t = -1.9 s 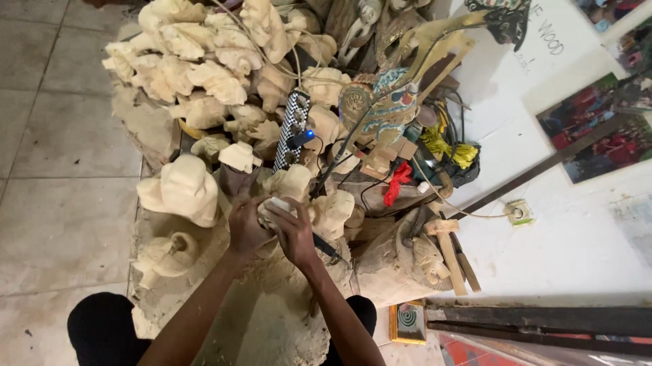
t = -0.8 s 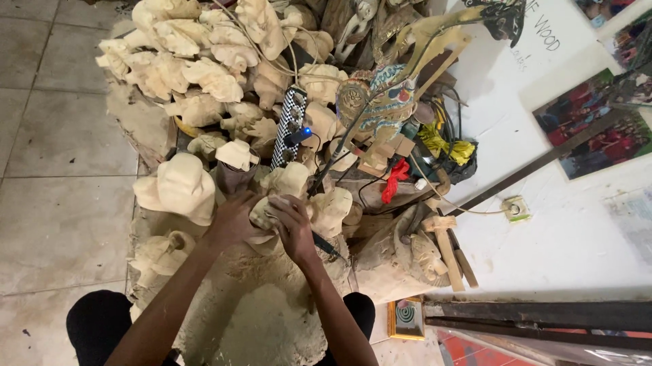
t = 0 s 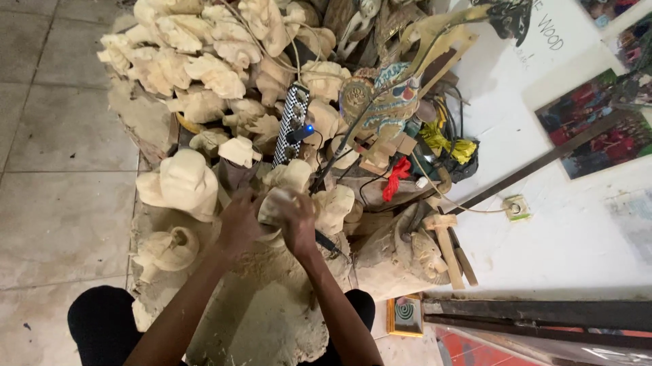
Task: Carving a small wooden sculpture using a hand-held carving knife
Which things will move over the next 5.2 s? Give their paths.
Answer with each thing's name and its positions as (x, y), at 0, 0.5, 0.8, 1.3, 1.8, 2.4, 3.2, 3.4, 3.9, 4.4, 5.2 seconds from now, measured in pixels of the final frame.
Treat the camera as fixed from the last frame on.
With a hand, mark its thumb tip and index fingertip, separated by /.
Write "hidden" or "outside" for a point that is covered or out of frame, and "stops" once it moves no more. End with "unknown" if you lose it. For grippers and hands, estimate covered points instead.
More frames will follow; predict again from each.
left hand: (254, 212)/(269, 188) (279, 220)/(270, 189) (262, 218)/(272, 190) (256, 214)/(272, 188) (257, 212)/(272, 185) (272, 222)/(275, 193) (276, 223)/(270, 194) (264, 221)/(272, 190) (281, 222)/(274, 190) (254, 219)/(270, 188) (254, 210)/(271, 190)
right hand: (273, 210)/(272, 206) (281, 216)/(275, 209) (286, 208)/(285, 201) (287, 214)/(283, 199) (282, 213)/(281, 200) (279, 220)/(275, 207) (287, 206)/(286, 199) (284, 212)/(281, 207) (293, 210)/(287, 200) (279, 212)/(281, 206) (281, 210)/(280, 198)

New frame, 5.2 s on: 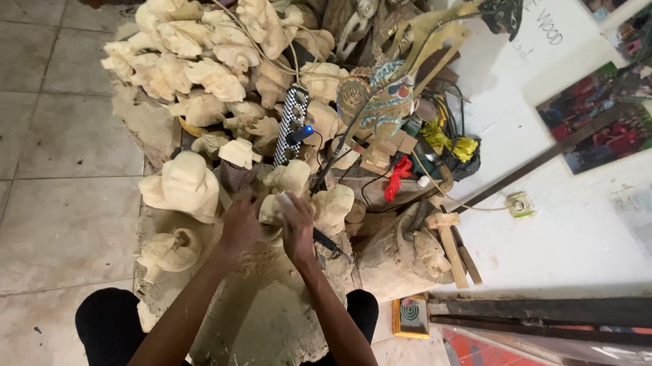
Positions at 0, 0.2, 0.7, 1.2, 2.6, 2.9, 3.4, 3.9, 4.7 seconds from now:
small pale wooden sculpture: (270, 213) (269, 215) (269, 215) (269, 215) (276, 208) (274, 208) (281, 207) stops
small folded piece of sandpaper: (284, 200) (284, 203) (284, 201) (284, 203) (289, 200) (288, 197) (294, 192) (293, 190) (289, 199)
left hand: (252, 212)/(268, 192) (261, 220)/(268, 196) (275, 223)/(268, 193) (259, 219)/(270, 194) (280, 221)/(274, 192) (277, 217)/(266, 195) (281, 214)/(271, 194) stops
right hand: (279, 211)/(278, 199) (280, 208)/(280, 202) (282, 211)/(277, 205) (280, 212)/(274, 203) (286, 207)/(285, 194) (288, 205)/(284, 194) (286, 201)/(284, 197) (289, 200)/(287, 199) (280, 214)/(279, 209)

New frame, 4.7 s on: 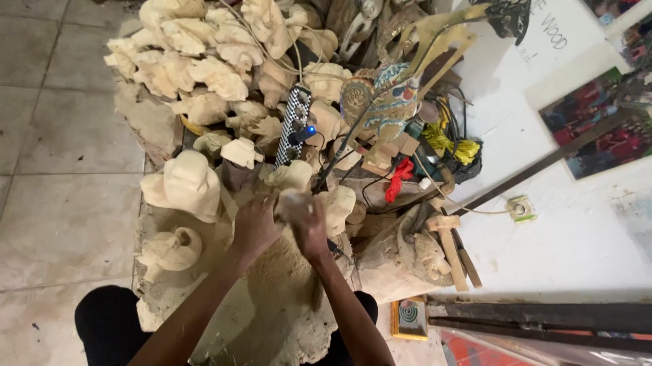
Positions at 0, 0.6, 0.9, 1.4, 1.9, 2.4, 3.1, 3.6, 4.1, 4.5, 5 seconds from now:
small folded piece of sandpaper: (291, 198) (296, 194) (306, 192) (302, 195) (299, 194) stops
right hand: (283, 213)/(281, 208) (294, 206)/(292, 203) (303, 201)/(300, 195) (302, 199)/(300, 193) (304, 204)/(303, 196) (294, 205)/(290, 196) (300, 205)/(300, 192) (300, 205)/(298, 194) stops

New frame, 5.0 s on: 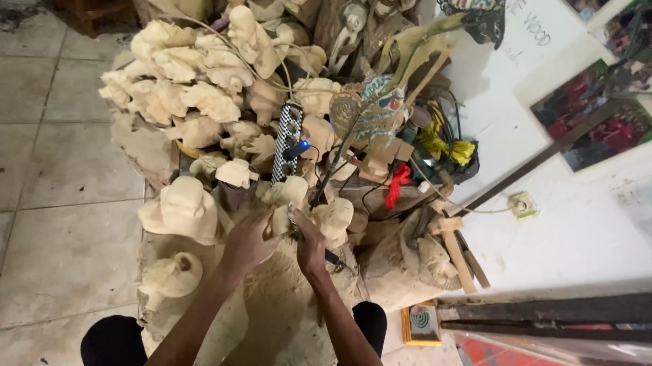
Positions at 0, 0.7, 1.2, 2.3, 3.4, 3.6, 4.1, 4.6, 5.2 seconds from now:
small pale wooden sculpture: (279, 222) (280, 221) (279, 221) (282, 223) (278, 223) (279, 221) (284, 222) (262, 238) (252, 239)
small folded piece of sandpaper: (291, 213) (293, 211) (292, 209) (294, 210) (286, 217) (288, 213) (295, 212) (304, 222) (278, 233)
left hand: (285, 235)/(274, 210) (281, 236)/(274, 206) (278, 237)/(273, 207) (281, 232)/(274, 207) (280, 235)/(273, 213) (282, 235)/(273, 211) (297, 241)/(285, 217) (267, 248)/(266, 218) (258, 241)/(261, 220)
right hand: (293, 222)/(289, 212) (299, 220)/(292, 210) (296, 221)/(292, 208) (297, 219)/(293, 206) (283, 229)/(279, 219) (286, 225)/(282, 218) (297, 224)/(293, 219) (305, 228)/(301, 226) (280, 247)/(279, 233)

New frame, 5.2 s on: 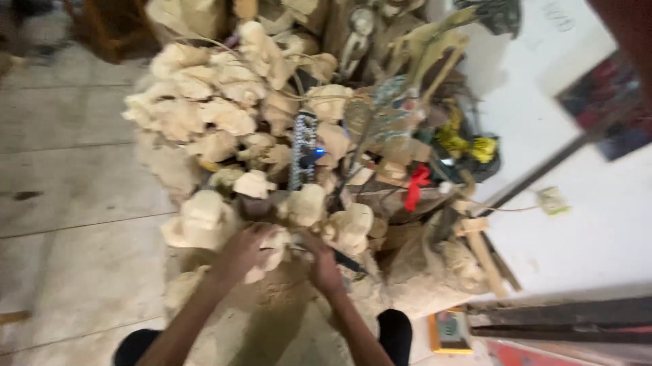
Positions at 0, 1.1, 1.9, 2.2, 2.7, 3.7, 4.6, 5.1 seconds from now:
small pale wooden sculpture: (271, 249) (286, 242) (284, 241) (284, 242) (285, 247) (286, 243) stops
small folded piece of sandpaper: (296, 242) (303, 241) (300, 240) (301, 242) (305, 245) (305, 239) (310, 240) (303, 240)
left hand: (277, 251)/(279, 229) (299, 264)/(297, 231) (281, 254)/(284, 229) (284, 246)/(283, 233) (286, 255)/(286, 236) (284, 248)/(282, 233) (281, 233)/(283, 237) (282, 236)/(287, 232)
right hand: (299, 256)/(297, 241) (300, 252)/(297, 243) (298, 251)/(295, 247) (299, 252)/(296, 246) (299, 262)/(297, 255) (307, 247)/(303, 239) (306, 249)/(305, 241) (299, 250)/(298, 242)

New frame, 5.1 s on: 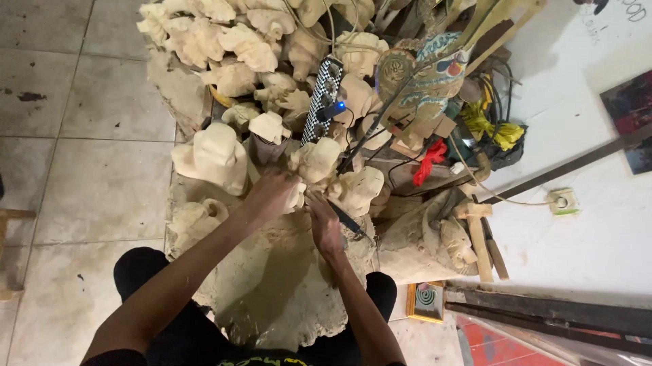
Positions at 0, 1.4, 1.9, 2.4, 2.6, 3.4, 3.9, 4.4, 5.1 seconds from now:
left hand: (289, 188)/(295, 185) (288, 203)/(290, 188) (288, 205)/(291, 185) (290, 190)/(293, 184) (291, 200)/(291, 192) (292, 206)/(291, 192) (291, 202)/(291, 187) stops

